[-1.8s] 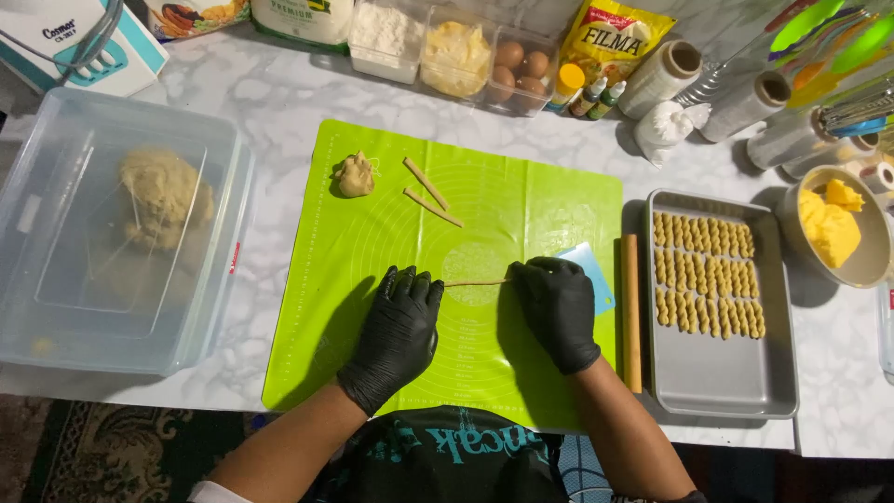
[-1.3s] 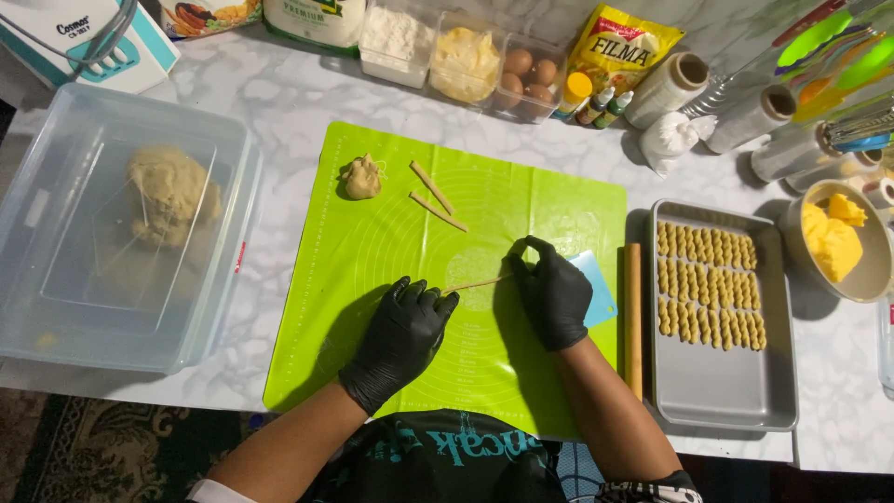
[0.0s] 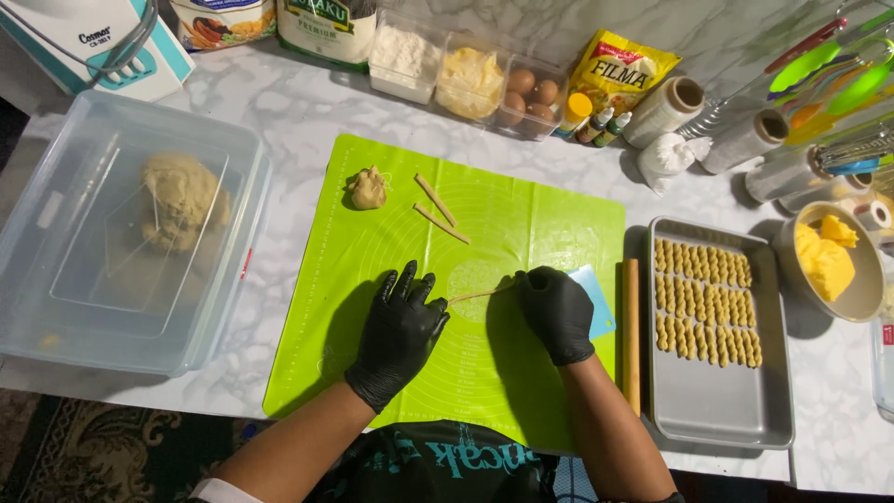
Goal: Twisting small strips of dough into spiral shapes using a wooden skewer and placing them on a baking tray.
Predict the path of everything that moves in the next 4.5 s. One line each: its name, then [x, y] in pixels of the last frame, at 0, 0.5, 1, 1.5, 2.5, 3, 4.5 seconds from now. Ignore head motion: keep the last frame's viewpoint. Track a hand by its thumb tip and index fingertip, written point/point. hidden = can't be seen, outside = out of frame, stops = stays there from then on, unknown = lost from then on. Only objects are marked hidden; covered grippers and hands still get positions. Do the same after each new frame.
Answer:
twisted dough strip: [478, 295] [473, 295] [474, 296] [467, 293] [500, 284] [496, 275] [491, 278]
left hand: [443, 313]/[441, 306] [441, 307]/[438, 297] [448, 303]/[441, 308] [460, 293]/[465, 293] [505, 282]/[513, 278] [488, 271]/[497, 263] [487, 275]/[491, 273]
right hand: [515, 280]/[524, 286] [504, 272]/[522, 281] [503, 277]/[511, 274] [472, 296]/[471, 292] [501, 286]/[490, 283] [506, 288]/[504, 280] [503, 287]/[505, 272]

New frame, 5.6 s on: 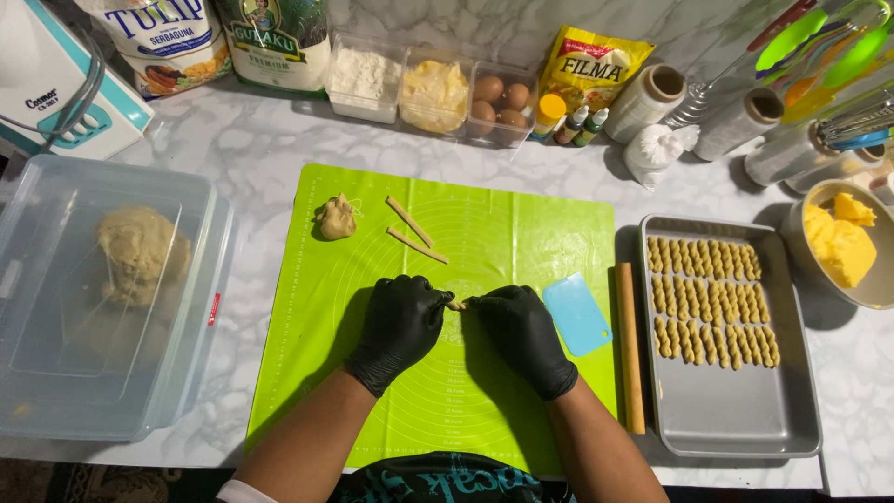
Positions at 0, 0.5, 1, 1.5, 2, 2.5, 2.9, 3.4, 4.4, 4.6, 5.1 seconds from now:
blue plastic dough scraper: [577, 314] [577, 314] [577, 314] [577, 314] [570, 306] [561, 315] [534, 333] [472, 324] [482, 314] [486, 317] [567, 297]
left hand: [442, 302]/[441, 305] [432, 317]/[442, 307] [432, 319]/[441, 300] [440, 309]/[444, 302] [440, 303]/[445, 292] [434, 306]/[442, 289] [428, 304]/[434, 292] [431, 298]/[432, 296] [432, 286]/[438, 281] [439, 287]/[448, 288] [339, 215]/[330, 216]
right hand: [467, 315]/[465, 306] [471, 312]/[475, 304] [482, 315]/[478, 303] [486, 321]/[486, 301] [547, 329]/[584, 290] [541, 340]/[580, 304] [533, 347]/[544, 324] [475, 345]/[482, 298] [488, 325]/[507, 265] [489, 329]/[509, 269] [565, 305]/[590, 258]

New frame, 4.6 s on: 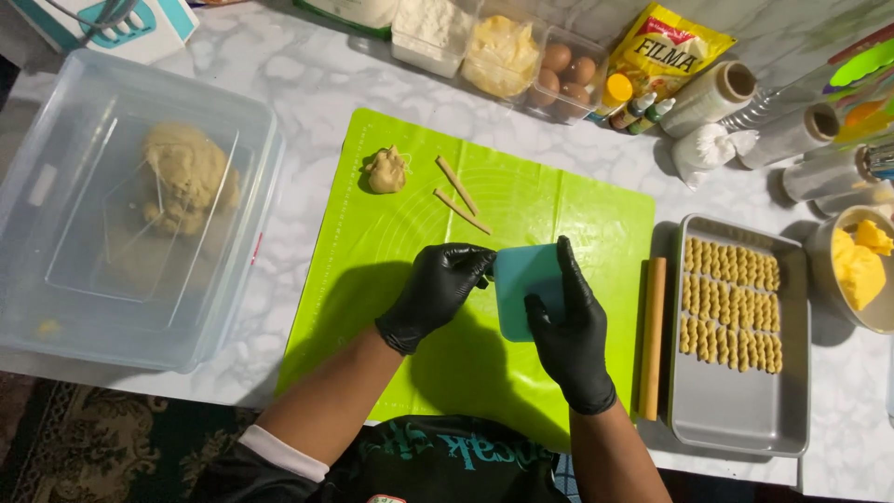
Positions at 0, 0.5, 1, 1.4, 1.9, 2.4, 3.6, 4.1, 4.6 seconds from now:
twisted dough strip: [495, 279] [495, 279] [482, 274] [507, 267] [705, 385] [675, 369] [680, 371] [684, 377] [684, 377]
blue plastic dough scraper: [531, 291] [603, 282] stops
left hand: [494, 255]/[502, 257] [394, 166]/[386, 166] [446, 230]/[440, 176] [483, 238]/[469, 179] [539, 320]/[557, 265] [531, 317]/[548, 267] [530, 318]/[550, 264] [485, 253]/[504, 215] [433, 167]/[441, 164]
right hand: [532, 303]/[566, 247] [600, 290]/[633, 247] [494, 289]/[495, 262] [527, 273]/[527, 266] [728, 370]/[726, 371] [694, 363]/[696, 366] [690, 379]/[683, 361] [577, 332]/[574, 313] [530, 279]/[525, 267]

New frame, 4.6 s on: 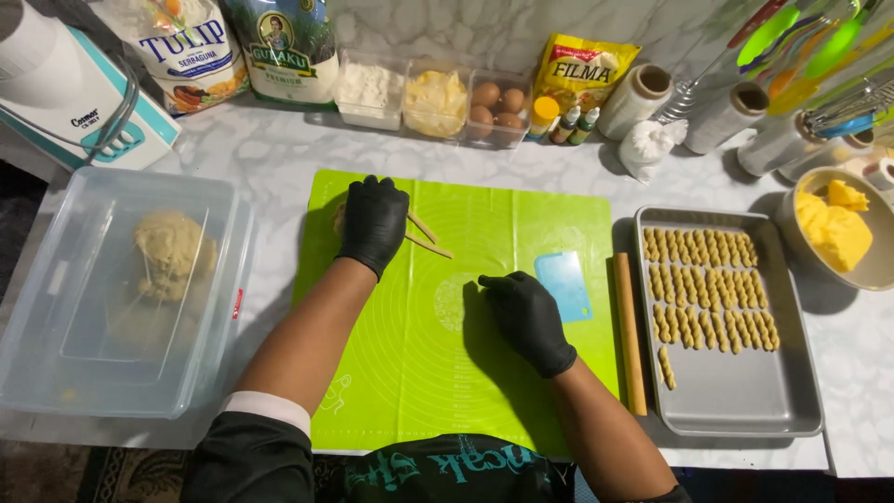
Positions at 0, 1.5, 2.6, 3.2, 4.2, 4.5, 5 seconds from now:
thin dough strip: [418, 224] [463, 304] [452, 300] [441, 296] [449, 300] [448, 301] [457, 301]
left hand: [389, 208]/[396, 205] [447, 306]/[456, 286] [435, 302]/[430, 298] stops
right hand: [490, 293]/[484, 283] [489, 309]/[483, 299] [469, 305]/[462, 300] [448, 301]/[442, 299] [460, 303]/[459, 300] [460, 306]/[455, 300] [478, 306]/[472, 301]

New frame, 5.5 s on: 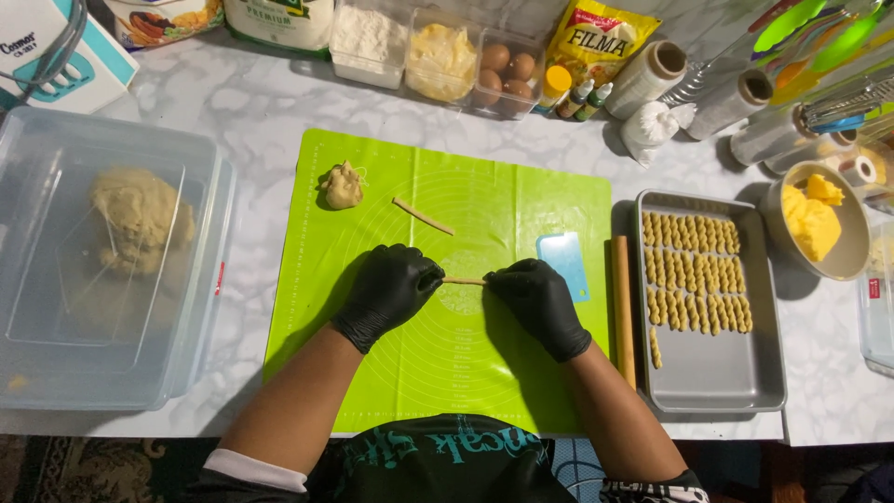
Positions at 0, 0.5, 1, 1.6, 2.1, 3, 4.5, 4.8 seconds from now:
thin dough strip: [464, 281] [466, 281] [473, 283] [474, 273] [475, 271] [478, 267] [479, 287] [481, 277]
left hand: [434, 279]/[428, 283] [432, 281]/[431, 275] [461, 316]/[468, 260] [465, 316]/[465, 257] [462, 341]/[468, 283] [469, 309]/[476, 248] [460, 333]/[468, 272] [460, 317]/[466, 255]
right hand: [488, 285]/[484, 280] [498, 287]/[493, 281] [478, 319]/[481, 269] [478, 313]/[485, 260] [477, 342]/[474, 289] [478, 303]/[482, 255] [480, 338]/[491, 283] [484, 316]/[503, 260]

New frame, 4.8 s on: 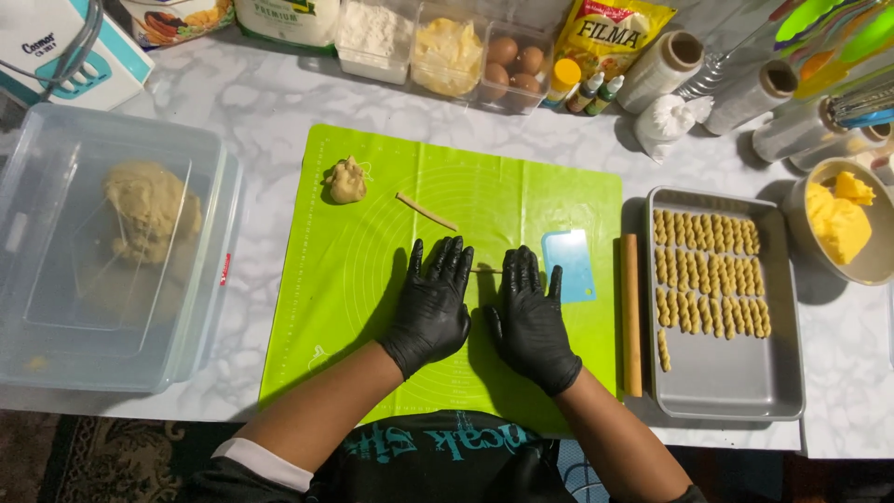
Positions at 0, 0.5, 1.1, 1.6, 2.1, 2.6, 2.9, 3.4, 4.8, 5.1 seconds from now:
left hand: [462, 310]/[470, 249] [451, 307]/[457, 243] [441, 293]/[443, 227] [443, 332]/[458, 270] [472, 334]/[485, 278] [469, 338]/[478, 279] [464, 305]/[473, 245] [436, 267]/[439, 260] [421, 269]/[447, 234] [420, 266]/[448, 230]
right hand: [487, 310]/[508, 254] [496, 308]/[514, 251] [515, 302]/[539, 246] [494, 338]/[509, 283] [484, 330]/[493, 274] [486, 339]/[496, 282] [494, 300]/[509, 251] [518, 273]/[520, 270] [508, 344]/[515, 307] [508, 342]/[517, 299]

